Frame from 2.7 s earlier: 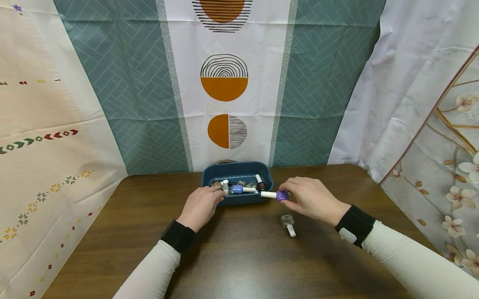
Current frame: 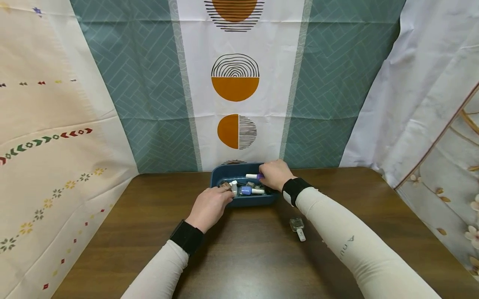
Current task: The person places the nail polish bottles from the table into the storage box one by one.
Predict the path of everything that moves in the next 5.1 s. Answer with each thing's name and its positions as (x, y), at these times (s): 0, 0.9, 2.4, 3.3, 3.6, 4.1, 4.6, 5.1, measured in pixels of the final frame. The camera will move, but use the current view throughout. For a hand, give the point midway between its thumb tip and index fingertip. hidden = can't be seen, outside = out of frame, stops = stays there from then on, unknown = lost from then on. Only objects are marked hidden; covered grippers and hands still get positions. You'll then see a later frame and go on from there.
right hand: (259, 179) (259, 181) (258, 178) (260, 175) (261, 177) (264, 184) (270, 194) (276, 204)

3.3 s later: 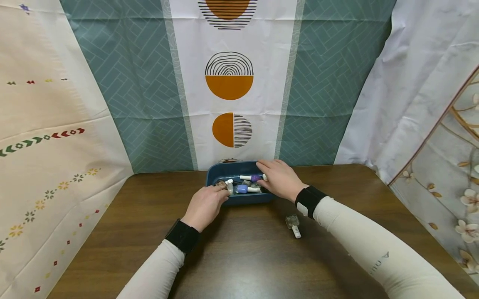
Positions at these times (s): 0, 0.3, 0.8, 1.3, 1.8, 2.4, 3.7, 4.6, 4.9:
right hand: (255, 174) (256, 176) (259, 182) (265, 192) (271, 202) (282, 214) (287, 229) stops

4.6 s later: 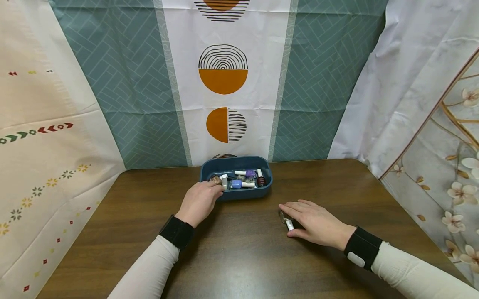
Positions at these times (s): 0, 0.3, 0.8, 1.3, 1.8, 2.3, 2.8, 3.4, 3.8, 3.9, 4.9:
clear glitter nail polish bottle with white cap: (287, 220) (286, 220) (287, 221) (286, 218) (285, 215) (285, 209) (283, 203) (277, 194) (272, 187) (271, 184) (261, 173)
right hand: (282, 221) (282, 221) (281, 221) (280, 219) (280, 214) (280, 208) (277, 203) (272, 194) (266, 186) (265, 184) (255, 173)

